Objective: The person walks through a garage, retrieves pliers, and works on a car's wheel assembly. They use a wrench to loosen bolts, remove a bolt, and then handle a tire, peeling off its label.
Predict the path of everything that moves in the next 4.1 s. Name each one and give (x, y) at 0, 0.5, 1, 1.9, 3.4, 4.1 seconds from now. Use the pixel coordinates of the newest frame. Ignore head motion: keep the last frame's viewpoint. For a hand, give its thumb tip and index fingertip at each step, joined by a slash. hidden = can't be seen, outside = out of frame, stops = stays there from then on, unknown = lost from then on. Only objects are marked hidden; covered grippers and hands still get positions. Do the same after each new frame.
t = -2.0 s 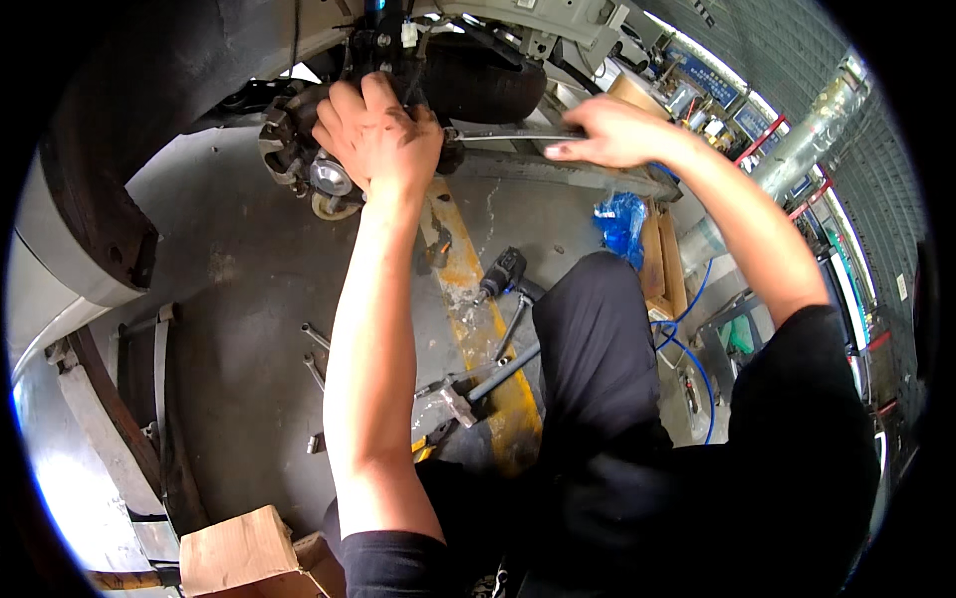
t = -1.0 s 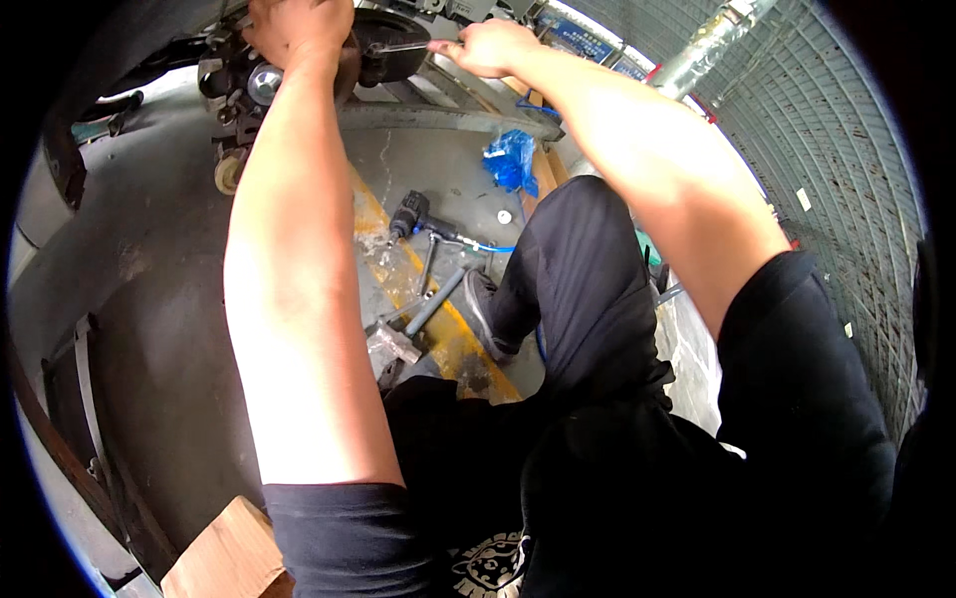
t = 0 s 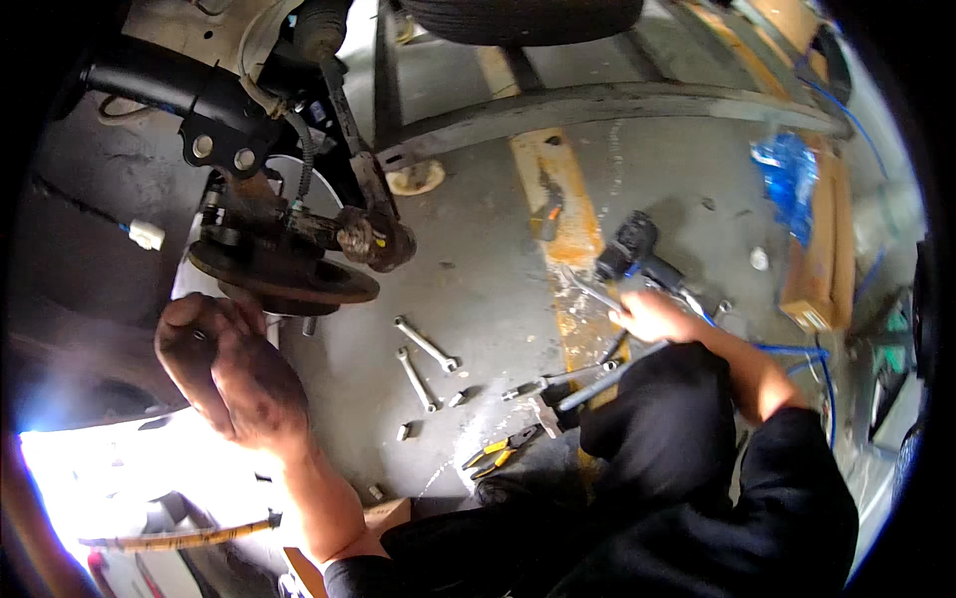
long silver combination wrench: (600, 296) (582, 334) (583, 331) stops
brake disc and hub assembly: (281, 272) (281, 272) (281, 272) (276, 263) (272, 257) (274, 250)
small metal cotter pin: hidden hidden (466, 309) (367, 223) stops
left hand: (224, 341)/(198, 303) (342, 366)/(308, 304) (468, 333)/(443, 198) (339, 264)/(333, 237) (337, 249)/(330, 228) (336, 245)/(327, 226)
right hand: (609, 313)/(627, 315) (597, 349)/(608, 341) (503, 329)/(478, 297) (391, 228)/(385, 205) (387, 234)/(382, 210) (379, 232)/(382, 211)

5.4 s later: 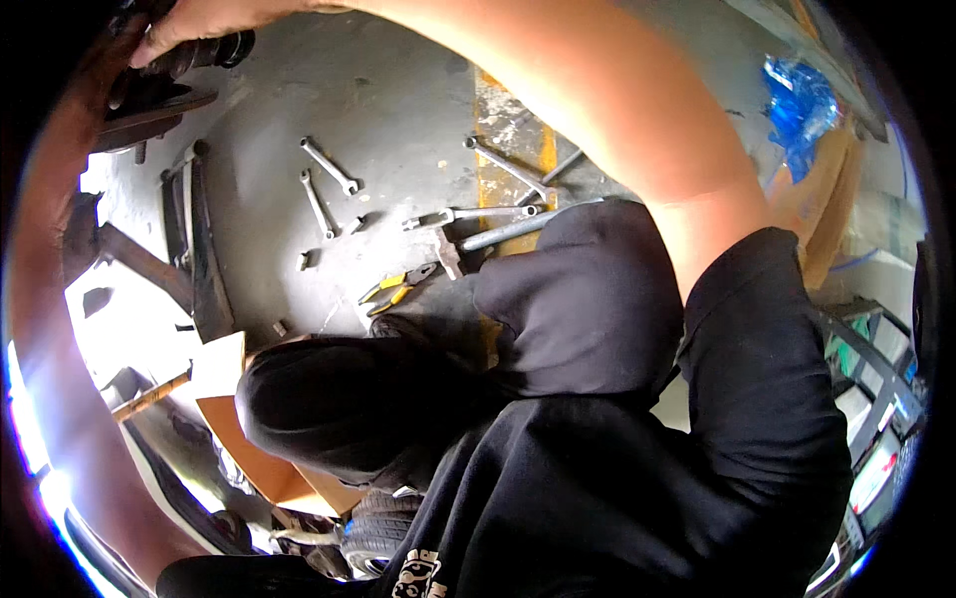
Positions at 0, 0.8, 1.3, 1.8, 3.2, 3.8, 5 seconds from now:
yellow-handled pliers: (400, 286) (400, 286) (400, 286) (396, 291) (117, 168) (189, 89) (436, 233)
brake disc and hub assembly: (149, 112) (130, 130) (128, 126) (127, 122) (127, 122) (125, 118) (192, 58)
left hand: (91, 111)/(144, 45) (94, 139)/(88, 151) (101, 150)/(103, 135) (90, 173)/(86, 122) (183, 146)/(230, 73) (111, 150)/(139, 132) (105, 73)/(122, 50)
right hand: (150, 58)/(152, 38) (491, 168)/(484, 157) (414, 200)/(405, 191) (413, 292)/(397, 279) (241, 182)/(211, 94) (303, 123)/(308, 39) (291, 63)/outside

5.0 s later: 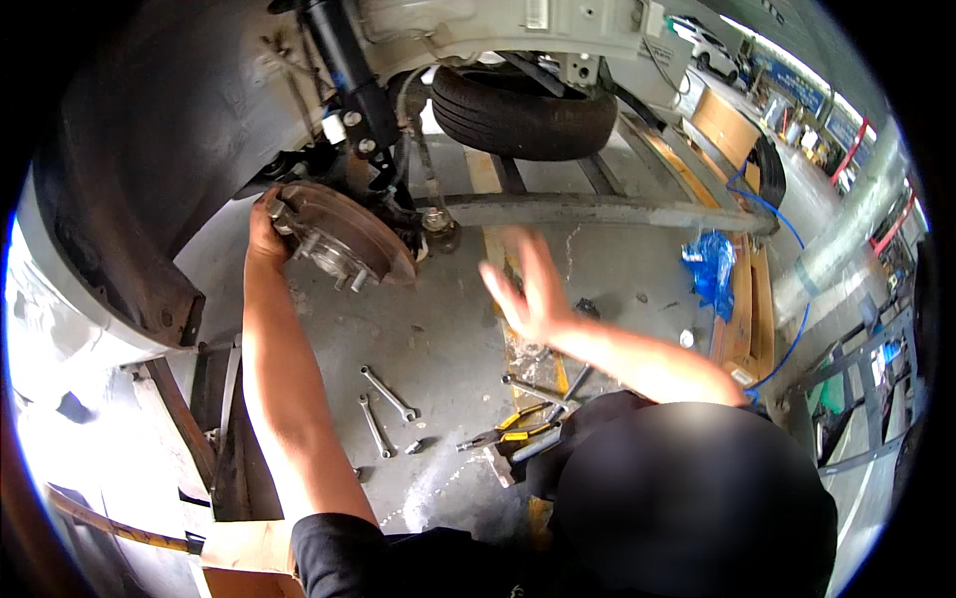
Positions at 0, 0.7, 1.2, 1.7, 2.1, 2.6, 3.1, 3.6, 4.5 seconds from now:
brake disc and hub assembly: (341, 239) (349, 230) (358, 229) (367, 229) (371, 233) (380, 239) (372, 247) (377, 246) (350, 256)
left hand: (274, 187)/(294, 182) (275, 185)/(296, 178) (268, 198)/(295, 184) (273, 209)/(289, 204) (264, 213)/(283, 203) (284, 213)/(288, 196) (281, 219)/(279, 209) (289, 213)/(293, 201) (263, 217)/(277, 213)
right hand: (485, 273)/(498, 235) (436, 179)/(444, 168) (443, 163)/(451, 148) (444, 154)/(451, 142) (446, 164)/(442, 167) (299, 59)/(320, 77) (270, 142)/(290, 135) (309, 143)/(314, 148) outside

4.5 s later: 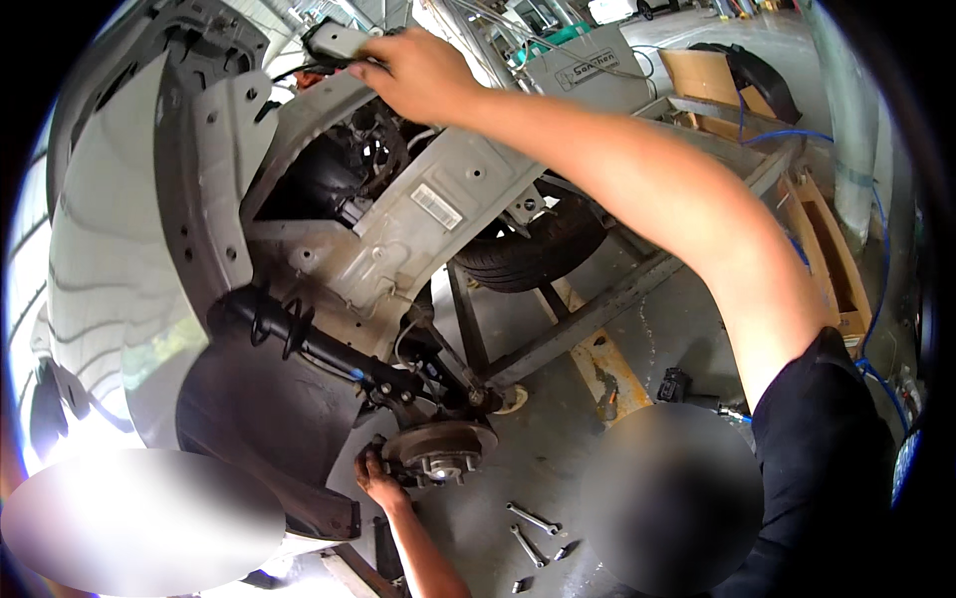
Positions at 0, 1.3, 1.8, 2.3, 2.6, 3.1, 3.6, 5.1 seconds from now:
brake disc and hub assembly: (439, 451) (433, 458) (421, 459) (418, 465) (419, 464) (427, 457) (430, 461) (445, 512)
left hand: (367, 453)/(377, 444) (364, 445)/(379, 430) (373, 439)/(383, 426) (375, 441)/(381, 427) (377, 438)/(388, 426) (373, 436)/(382, 422) (375, 436)/(384, 422) outside
right hand: (355, 71)/(363, 57) (448, 402)/(452, 379) (454, 388)/(467, 390) (460, 384)/(471, 387) (461, 383)/(471, 384) (450, 380)/(459, 378) (456, 379)/(464, 378) (541, 329)/(530, 316)

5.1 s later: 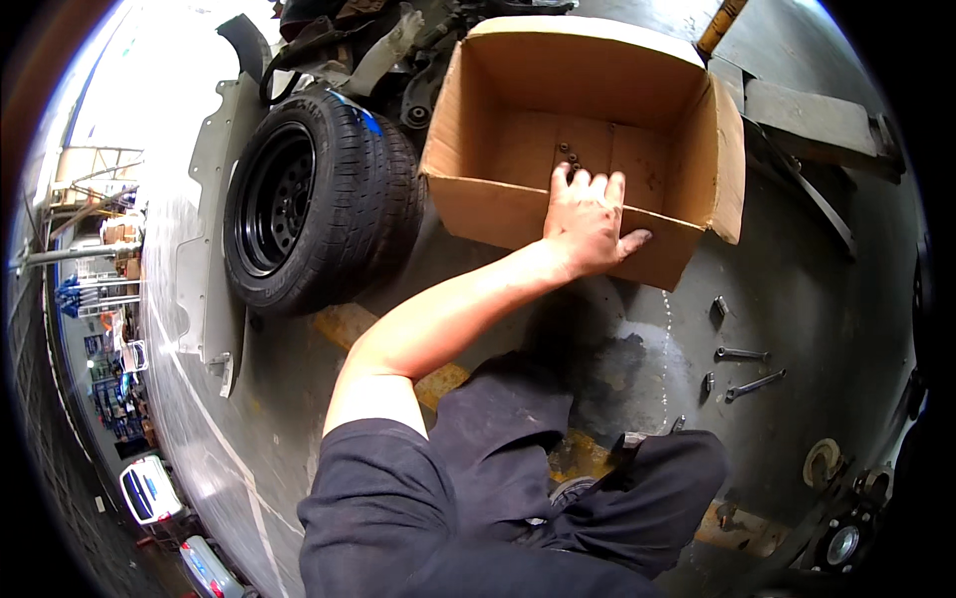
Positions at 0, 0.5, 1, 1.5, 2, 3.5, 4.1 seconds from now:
large open cardboard box: (580, 149) (564, 128) (550, 137) stops
new labeled tire on black rim: (299, 202) (299, 202) (295, 210) (315, 229) (311, 231) (303, 224) (302, 227)
left hand: (638, 236)/(619, 187) (600, 194)/(562, 173) (378, 203)/(312, 181) (387, 284)/(330, 242) (404, 307)/(346, 263) (306, 261)/(305, 259) (283, 275)/(266, 274)
right hand: (791, 584)/(801, 583) (794, 578)/(803, 578) (803, 565)/(811, 562) (806, 562)/(814, 559) (819, 590)/(824, 589) (280, 244)/(300, 237) (424, 195)/(441, 215)

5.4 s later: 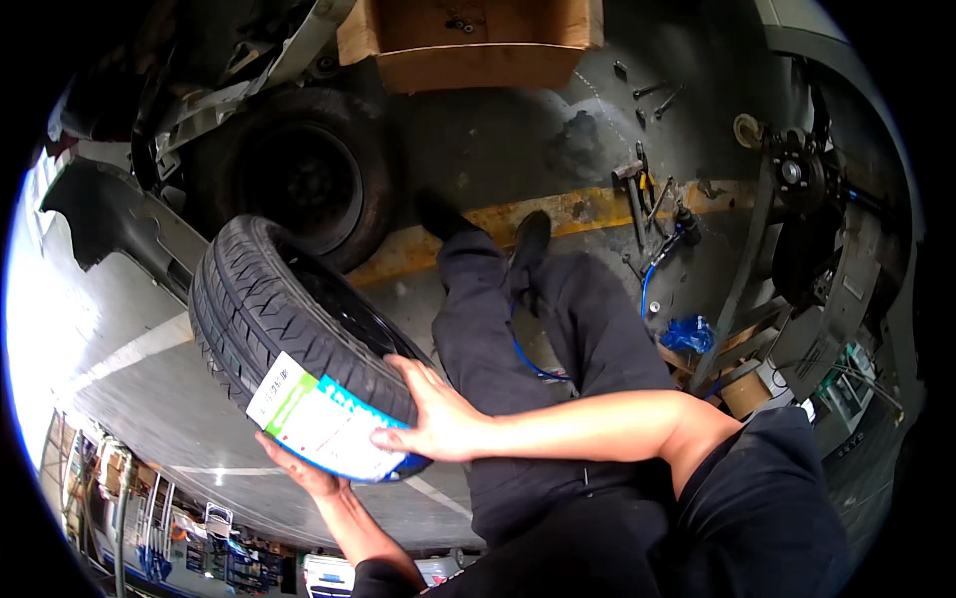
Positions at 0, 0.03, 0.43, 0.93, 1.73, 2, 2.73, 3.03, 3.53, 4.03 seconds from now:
new labeled tire on black rim: (311, 347) (312, 340) (509, 226) (596, 204) (622, 227) (629, 232) (624, 240) (616, 239) stops
left hand: (261, 444)/(265, 411) (259, 444)/(261, 408) (394, 276)/(418, 264) (580, 180)/(557, 175) (583, 241)/(566, 207) (582, 244)/(564, 211) (605, 250)/(583, 218) stops
right hand: (379, 435)/(397, 352) (388, 439)/(405, 354) (567, 346)/(555, 317) (591, 260)/(580, 251) (639, 229)/(643, 227) (640, 237)/(643, 240) (675, 196)/(664, 207) (658, 199)/(656, 195) (671, 216)/(665, 210) (658, 235)/(662, 233)

